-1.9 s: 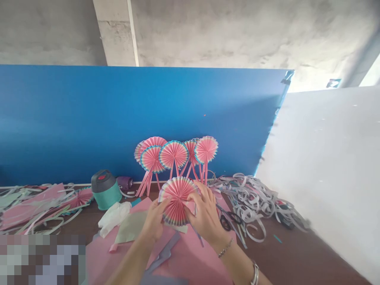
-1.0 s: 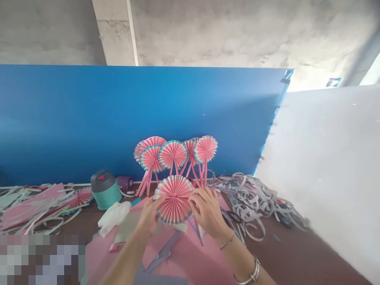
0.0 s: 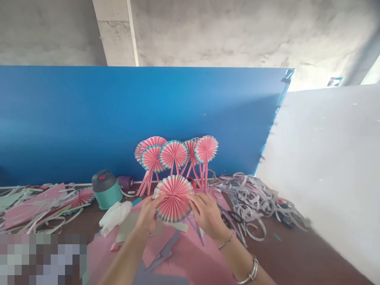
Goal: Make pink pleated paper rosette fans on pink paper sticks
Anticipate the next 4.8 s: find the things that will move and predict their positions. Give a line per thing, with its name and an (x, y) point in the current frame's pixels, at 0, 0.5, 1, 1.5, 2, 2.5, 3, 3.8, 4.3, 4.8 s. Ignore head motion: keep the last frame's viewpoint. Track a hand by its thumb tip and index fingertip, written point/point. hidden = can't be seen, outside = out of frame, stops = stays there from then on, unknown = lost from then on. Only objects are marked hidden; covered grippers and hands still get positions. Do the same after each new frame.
pink pleated paper rosette: (174, 198) (172, 197) (176, 195) (175, 195) (176, 195) (175, 197) (174, 198) (179, 213) (178, 218) (179, 226)
left hand: (168, 196)/(164, 198) (163, 192)/(163, 192) (170, 198)/(167, 201) (169, 194)/(168, 194) (170, 198)/(169, 197) (166, 192)/(167, 190) (166, 194)/(166, 192) (171, 200)/(169, 198) (171, 204)/(170, 200) (170, 210)/(172, 201)
right hand: (194, 201)/(187, 199) (190, 207)/(183, 205) (182, 214)/(176, 210) (188, 209)/(187, 191) (186, 210)/(183, 201) (194, 202)/(190, 197) (194, 202)/(189, 203) (195, 232)/(198, 231) (202, 228)/(198, 227) (216, 212)/(213, 213)

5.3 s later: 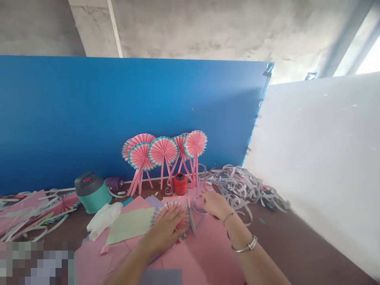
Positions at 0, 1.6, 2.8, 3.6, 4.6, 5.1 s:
thin white tape roll: (201, 204) hidden (179, 192) (178, 190) (182, 186) (182, 185)
left hand: (185, 229)/(187, 211) (168, 227)/(179, 206) (169, 202)/(173, 190) (166, 197)/(166, 198) (163, 196)/(164, 195) (161, 196)/(163, 196)

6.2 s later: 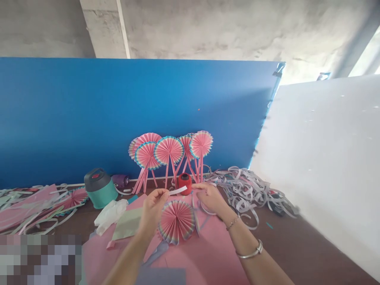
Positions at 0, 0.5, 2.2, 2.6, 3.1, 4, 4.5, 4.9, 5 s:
pink pleated paper rosette: (176, 220) (176, 220) (178, 212) (179, 208) (178, 205) (176, 199) (173, 199) (167, 199) (160, 197)
short white tape strip: (178, 191) (176, 191) (176, 202) (181, 197) (188, 184) (187, 189) (186, 190) (183, 190) (188, 184)
left hand: (168, 192)/(168, 194) (168, 193)/(168, 194) (166, 227)/(177, 208) (165, 219)/(176, 205) (164, 214)/(168, 197) (167, 200)/(171, 188) (166, 195)/(172, 189) (169, 194)/(170, 190) (166, 192)/(167, 189)
right hand: (198, 196)/(192, 191) (207, 195)/(205, 198) (190, 225)/(183, 212) (192, 212)/(183, 200) (190, 196)/(188, 187) (181, 197)/(184, 191) (179, 199)/(183, 191) (174, 201)/(182, 192) (183, 191)/(187, 188)

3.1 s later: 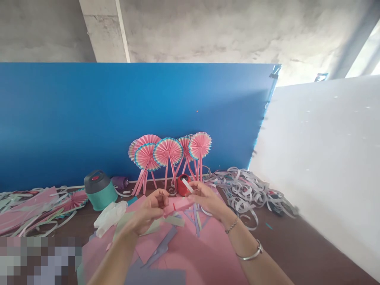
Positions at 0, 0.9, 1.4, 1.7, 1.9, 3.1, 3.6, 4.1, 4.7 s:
pink pleated paper rosette: (177, 206) (175, 200) (172, 200) (167, 200) (160, 197) (170, 206) stops
short white tape strip: (188, 185) (186, 189) (185, 191) (182, 191) (187, 184) (171, 203) stops
left hand: (163, 214)/(167, 198) (166, 201)/(171, 189) (165, 196)/(171, 190) (168, 195)/(170, 191) (166, 193)/(167, 190) (172, 200)/(176, 206) stops
right hand: (189, 196)/(187, 188) (180, 198)/(183, 192) (179, 199)/(182, 192) (173, 202)/(181, 193) (182, 192)/(186, 189) (176, 206)/(181, 213) stops

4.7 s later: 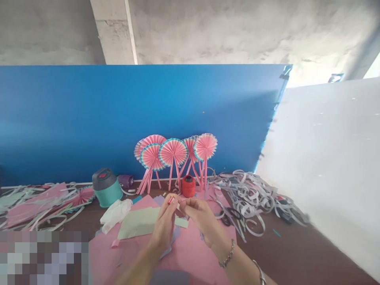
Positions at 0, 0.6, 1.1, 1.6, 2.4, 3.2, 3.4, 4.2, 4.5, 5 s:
pink pleated paper rosette: (175, 204) (179, 202) (176, 206) (181, 205) (186, 202) hidden (182, 198) (192, 205) (196, 206) (199, 208)
short white tape strip: (175, 203) (177, 205) (177, 205) (177, 206) (176, 207) (174, 204) (176, 199) (187, 208) (189, 208) (187, 203)
left hand: (177, 199)/(180, 208) (175, 198)/(180, 207) (172, 194)/(177, 202) (174, 196)/(178, 204) (172, 195)/(176, 204) (169, 194)/(176, 201) (179, 199)/(181, 194) (185, 202)/(190, 211) (185, 203)/(190, 209) (180, 198)/(188, 205)
right hand: (181, 206)/(185, 214) (182, 209)/(181, 207) (183, 209)/(184, 200) (183, 212)/(185, 203) (181, 213)/(185, 208) (175, 212)/(177, 216) (180, 209)/(188, 211) (191, 209)/(198, 213) (193, 208)/(199, 212) (194, 202)/(199, 208)

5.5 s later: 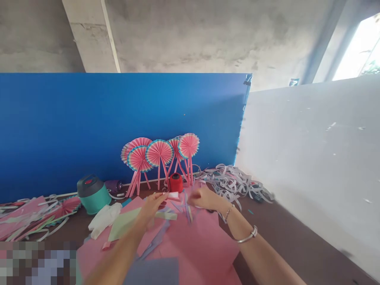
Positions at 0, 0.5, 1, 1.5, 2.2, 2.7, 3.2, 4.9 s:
pink pleated paper rosette: (171, 196) (155, 225) (165, 227) stops
short white tape strip: (173, 195) (160, 209) hidden hidden hidden hidden hidden hidden
pink square paper sheet: hidden hidden (146, 239) (146, 239) (146, 239) (140, 236) (151, 231) (202, 244)
pale green paper sheet: (123, 224) (123, 224) (123, 224) (123, 224) (123, 224) (123, 224) (127, 214) (132, 223)
left hand: (170, 194)/(170, 199) (153, 210)/(150, 212) (152, 230)/(152, 231) (152, 234)/(153, 235) (136, 215)/(141, 216) (147, 233)/(154, 232) (139, 224)/(140, 228) (152, 228)/(150, 215)
right hand: (186, 205)/(190, 207) (183, 237)/(184, 221) (197, 216)/(194, 207) (184, 235)/(179, 218) (188, 225)/(186, 211) (188, 226)/(186, 210) (190, 224)/(185, 213) (199, 213)/(200, 215)

